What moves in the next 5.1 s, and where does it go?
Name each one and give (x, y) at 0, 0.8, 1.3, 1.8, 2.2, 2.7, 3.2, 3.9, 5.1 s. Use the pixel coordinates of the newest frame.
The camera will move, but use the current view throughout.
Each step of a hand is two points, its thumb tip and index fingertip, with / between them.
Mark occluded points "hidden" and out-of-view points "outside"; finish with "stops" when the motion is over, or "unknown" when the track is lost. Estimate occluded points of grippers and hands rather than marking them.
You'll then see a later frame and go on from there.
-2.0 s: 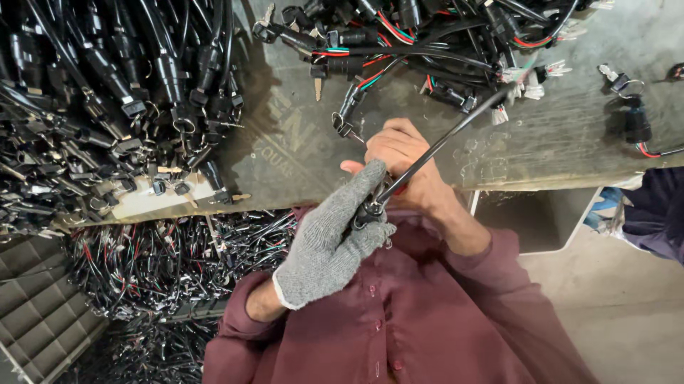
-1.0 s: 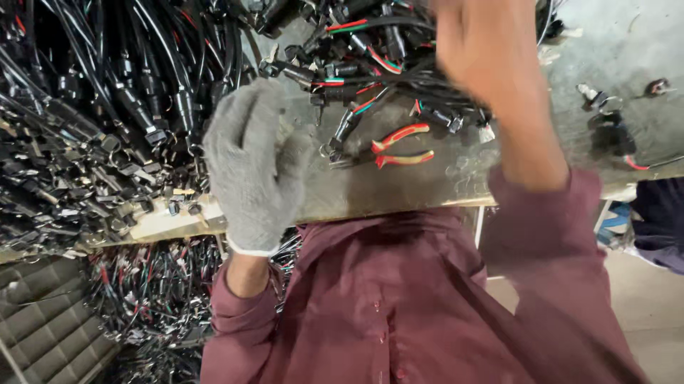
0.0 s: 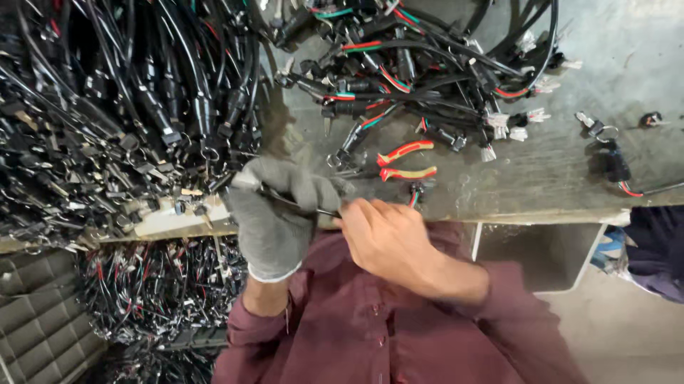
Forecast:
red and yellow pliers: (394, 162) (394, 162) (394, 162) (394, 162) (394, 162) (394, 162) (394, 162) (391, 190) (386, 201)
black ignition switch with cable: (321, 211) (393, 213) (336, 191) (320, 183) (344, 146) (338, 227) (346, 129) (369, 182) (372, 175)
left hand: (318, 202)/(322, 198) (379, 236)/(387, 224) (355, 194)/(348, 176) (357, 197)/(346, 170) (363, 197)/(342, 164) (371, 243)/(375, 225) (352, 178)/(350, 150) (344, 216)/(343, 187) (339, 220)/(341, 178)
right hand: (352, 223)/(359, 216) (601, 155)/(543, 148) (367, 193)/(373, 157) (388, 201)/(372, 172) (378, 186)/(371, 189) (380, 239)/(350, 224) (365, 198)/(379, 161) (382, 196)/(379, 171) (384, 210)/(394, 195)

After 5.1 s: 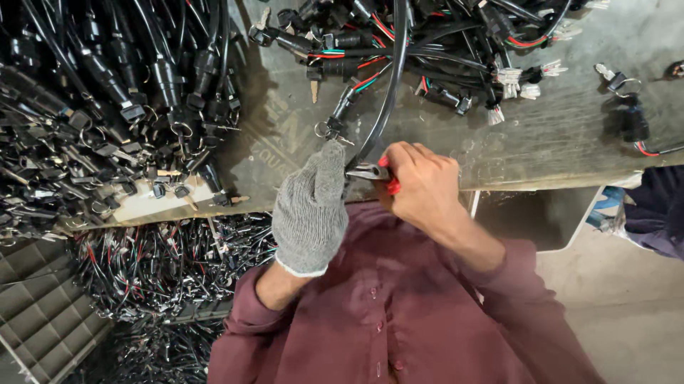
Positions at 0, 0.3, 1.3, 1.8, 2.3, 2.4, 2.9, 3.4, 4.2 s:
red and yellow pliers: (384, 174) (380, 175) (382, 126) stops
black ignition switch with cable: (367, 146) (370, 150) (109, 88) (103, 63) (103, 63) (103, 63) (103, 63) hidden hidden
black ignition switch with cable: hidden hidden hidden (373, 143) (338, 269) (308, 212) (314, 176) (323, 132) (303, 165)
left hand: (332, 195)/(332, 151) (355, 204)/(342, 149) (206, 129)/(86, 98) (364, 197)/(362, 182) (345, 201)/(356, 191) (318, 182)/(322, 178) (375, 240)/(393, 260) (314, 179)/(336, 171) (350, 187)/(335, 160)

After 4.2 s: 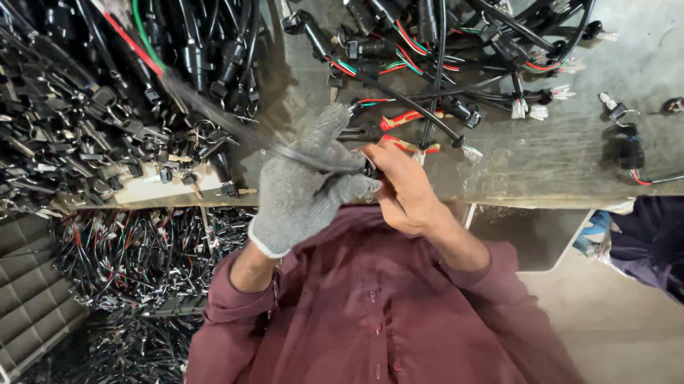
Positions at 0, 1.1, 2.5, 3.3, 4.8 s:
red and yellow pliers: (394, 132) (394, 132) (378, 166) (381, 175) (384, 127)
black ignition switch with cable: (315, 162) (307, 141) (374, 149) (363, 146) hidden
left hand: (361, 187)/(349, 159) (363, 195)/(365, 186) (354, 200)/(338, 134) (334, 187)/(330, 148) (378, 196)/(377, 166)
right hand: (382, 182)/(368, 148) (363, 190)/(354, 150) (374, 155)/(376, 139) (367, 180)/(386, 164) (490, 94)/(502, 87)

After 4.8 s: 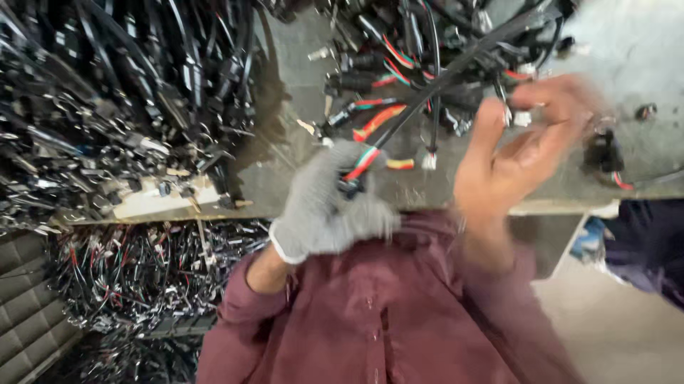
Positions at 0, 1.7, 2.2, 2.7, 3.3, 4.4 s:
black ignition switch with cable: (393, 128) (391, 131) (309, 171) (312, 172) (347, 131) (332, 135)
left hand: (370, 204)/(368, 175) (357, 194)/(373, 188) (340, 177)/(338, 158) (358, 195)/(344, 142) (375, 195)/(380, 154) (330, 176)/(336, 157)
right hand: (469, 103)/(479, 97) (513, 87)/(502, 54) (375, 174)/(359, 156) (376, 183)/(367, 165) (375, 183)/(365, 175) (358, 168)/(374, 135)

